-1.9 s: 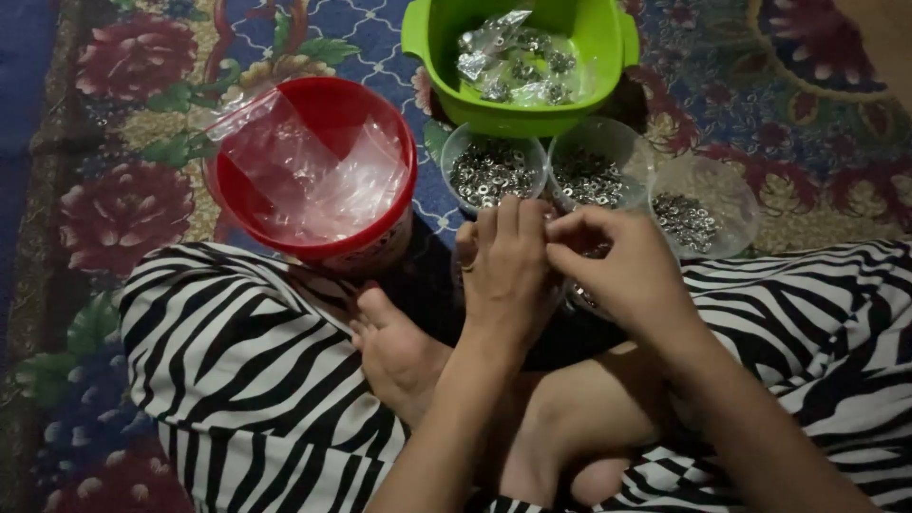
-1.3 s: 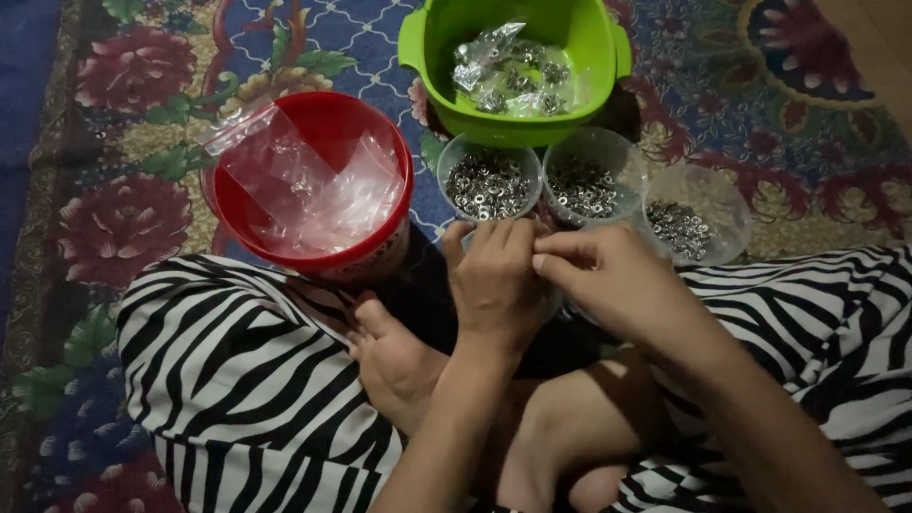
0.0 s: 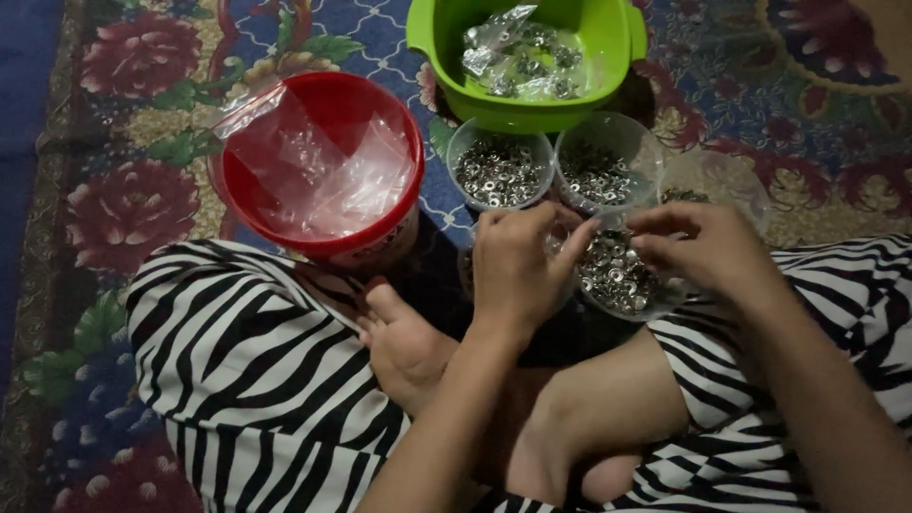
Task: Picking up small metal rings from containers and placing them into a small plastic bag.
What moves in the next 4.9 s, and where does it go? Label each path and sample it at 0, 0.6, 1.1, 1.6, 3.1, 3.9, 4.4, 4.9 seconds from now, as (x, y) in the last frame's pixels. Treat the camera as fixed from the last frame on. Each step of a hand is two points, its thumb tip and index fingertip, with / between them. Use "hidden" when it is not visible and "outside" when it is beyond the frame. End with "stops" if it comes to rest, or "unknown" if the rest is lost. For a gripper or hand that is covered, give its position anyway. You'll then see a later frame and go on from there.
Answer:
small clear plastic bag: (560, 237) (609, 195) (606, 196) (610, 196) (560, 235) stops
left hand: (595, 226)/(576, 229) (636, 190)/(617, 191) (646, 189)/(626, 172) (633, 192)/(635, 167) (594, 215)/(580, 217) (592, 221)/(579, 221) (589, 238)/(581, 226) (600, 225)/(587, 225)
right hand: (638, 247)/(629, 224) (628, 191)/(620, 178) (628, 184)/(622, 165) (631, 177)/(628, 157) (681, 209)/(681, 192) (604, 216)/(603, 203) (575, 232)/(580, 222) (703, 207)/(705, 198)

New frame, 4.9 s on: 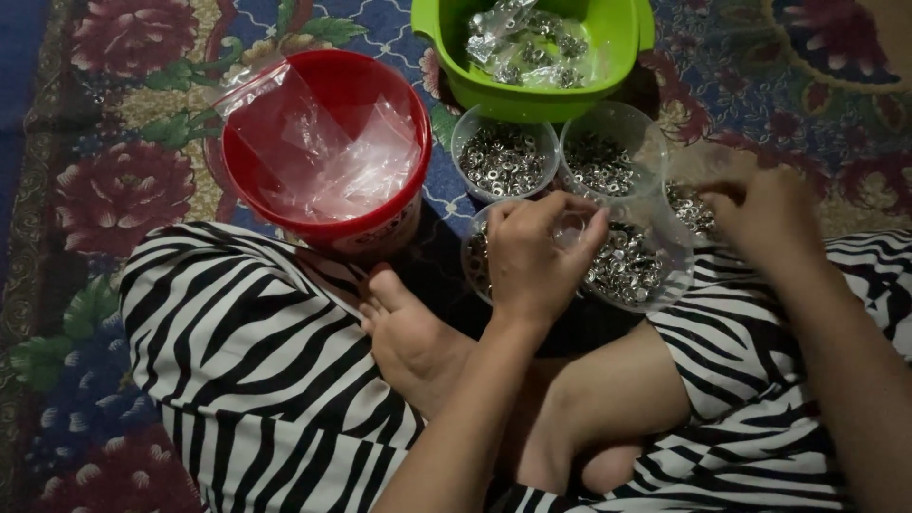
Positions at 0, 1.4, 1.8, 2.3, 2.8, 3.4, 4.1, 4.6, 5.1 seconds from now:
small clear plastic bag: (570, 229) (557, 222) (555, 221) (556, 215) (552, 211) (549, 214) (491, 210) (506, 211) (516, 207)
small metal ring: hidden hidden hidden hidden hidden hidden hidden (523, 134) (528, 179)
left hand: (607, 214)/(594, 214) (589, 210)/(579, 208) (588, 209)/(576, 207) (585, 207)/(578, 201) (573, 211)/(568, 196) (569, 212)/(565, 205) (511, 182)/(507, 184) (527, 186)/(525, 192) (542, 193)/(530, 191)
right hand: (708, 200)/(710, 191) (604, 201)/(589, 185) (604, 160)/(607, 146) (599, 175)/(593, 160) (576, 191)/(571, 175) (561, 202)/(549, 191) (510, 185)/(498, 178) (526, 134)/(525, 127) (540, 184)/(527, 173)

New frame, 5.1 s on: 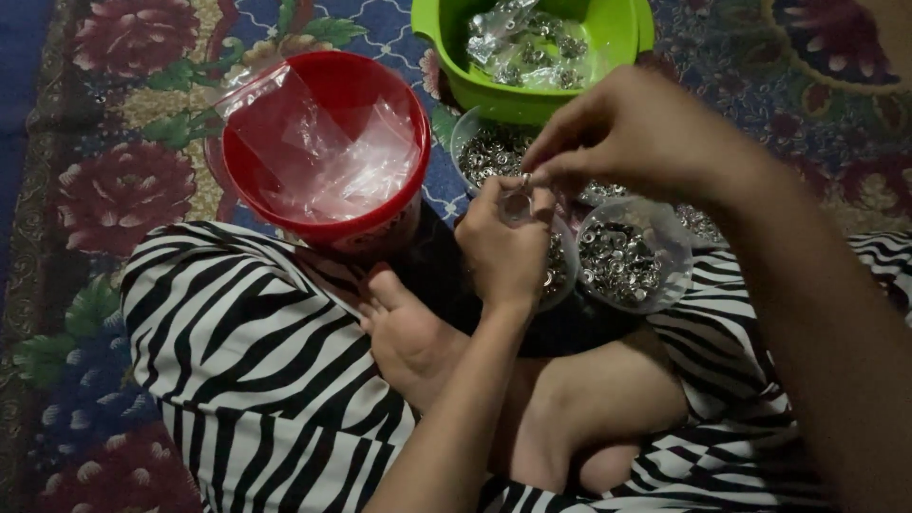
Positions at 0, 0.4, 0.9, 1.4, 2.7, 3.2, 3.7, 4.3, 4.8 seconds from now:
small clear plastic bag: (514, 207) (519, 209) (514, 208) (478, 208) (493, 208) (496, 209) (520, 218) (502, 209) (508, 211)
left hand: (540, 192)/(529, 190) (560, 196)/(538, 196) (546, 192)/(530, 191) (498, 172)/(492, 178) (518, 180)/(512, 185) (517, 178)/(512, 187) (523, 222)/(532, 198) (520, 180)/(516, 188) (525, 187)/(521, 193)
right hand: (538, 183)/(525, 172) (522, 182)/(513, 171) (528, 173)/(513, 162) (534, 268)/(523, 251) (560, 208)/(550, 188) (557, 242)/(543, 226) (529, 221)/(523, 204) (570, 278)/(565, 264) (547, 193)/(558, 184)

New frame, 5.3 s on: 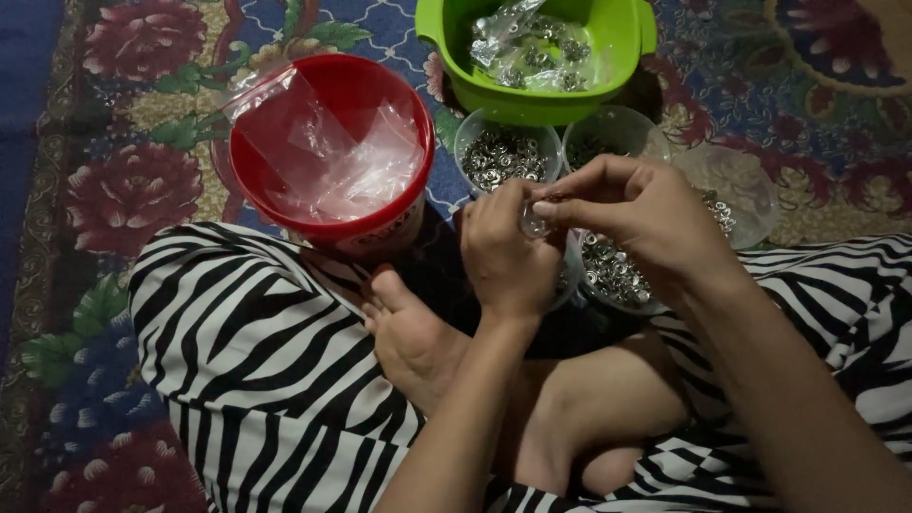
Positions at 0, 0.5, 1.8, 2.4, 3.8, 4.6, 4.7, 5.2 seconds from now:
small clear plastic bag: (534, 219) (515, 213) (538, 223) hidden hidden hidden hidden hidden
small clear plastic bag: hidden hidden hidden hidden (580, 212) (566, 227) (553, 225) (555, 226)
left hand: (547, 209)/(542, 201) (538, 185)/(517, 176) (569, 187)/(560, 200) (411, 126)/(390, 133) (577, 230)/(585, 170) (569, 217)/(572, 203) (589, 206)/(573, 208) (608, 209)/(584, 202)
right hand: (542, 220)/(550, 197) (549, 207)/(549, 192) (573, 221)/(564, 204) (642, 48)/(663, 6) (582, 240)/(591, 209) (571, 234)/(544, 229) (610, 168)/(593, 173) (623, 255)/(624, 250)

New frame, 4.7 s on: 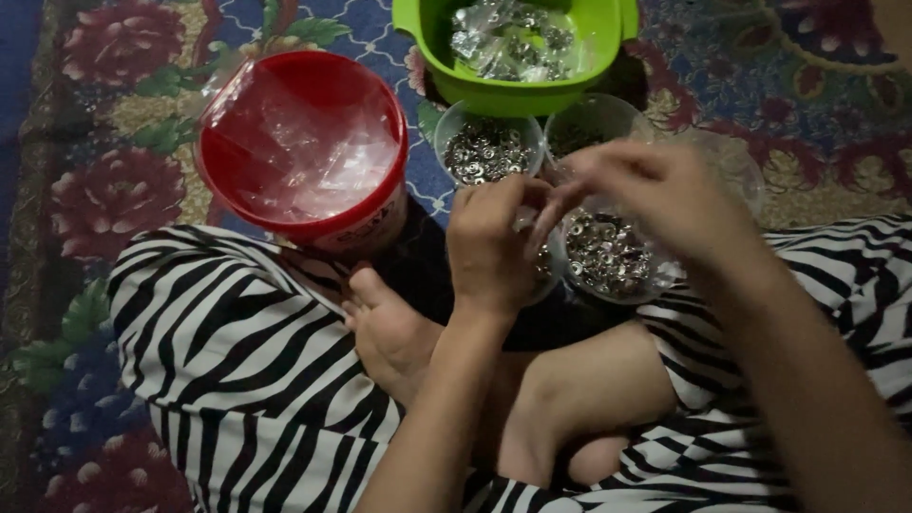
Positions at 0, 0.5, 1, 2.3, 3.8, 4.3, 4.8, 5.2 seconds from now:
small clear plastic bag: (529, 218) (529, 219) (531, 198) stops
left hand: (564, 197)/(548, 200) (581, 200)/(557, 194) (561, 210)/(542, 155) stops
right hand: (581, 158)/(567, 164) (608, 245)/(608, 240) (554, 175)/(544, 174) (586, 168)/(577, 165) (553, 192)/(541, 185) (622, 186)/(618, 172) (674, 217)/(669, 201) (693, 186)/(692, 186)

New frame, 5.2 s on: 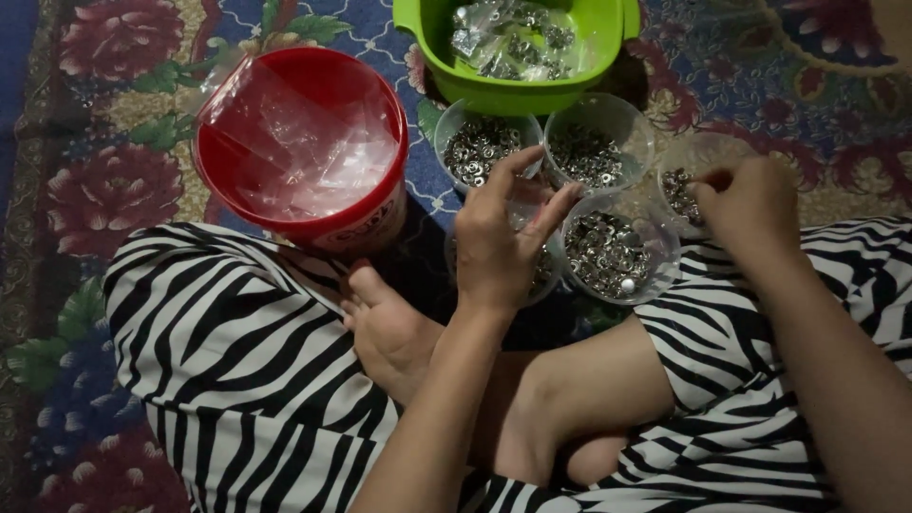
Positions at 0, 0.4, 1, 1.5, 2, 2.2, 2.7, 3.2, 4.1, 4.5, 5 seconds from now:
left hand: (575, 195)/(541, 153) (575, 196)/(543, 154) (571, 209)/(541, 151) (577, 198)/(544, 153) (580, 200)/(548, 155) (583, 202)/(549, 153) (593, 212)/(538, 188) (570, 204)/(537, 188) (576, 207)/(533, 141) (571, 201)/(536, 164) (569, 197)/(544, 180)
right hand: (693, 186)/(692, 186) (680, 180)/(694, 176) (538, 198)/(535, 167) (675, 218)/(677, 204) (675, 160)/(673, 150) (591, 160)/(596, 148) (712, 141)/(717, 135) (690, 220)/(691, 219) (564, 171)/(558, 155) (608, 128)/(603, 123) (697, 226)/(693, 210)

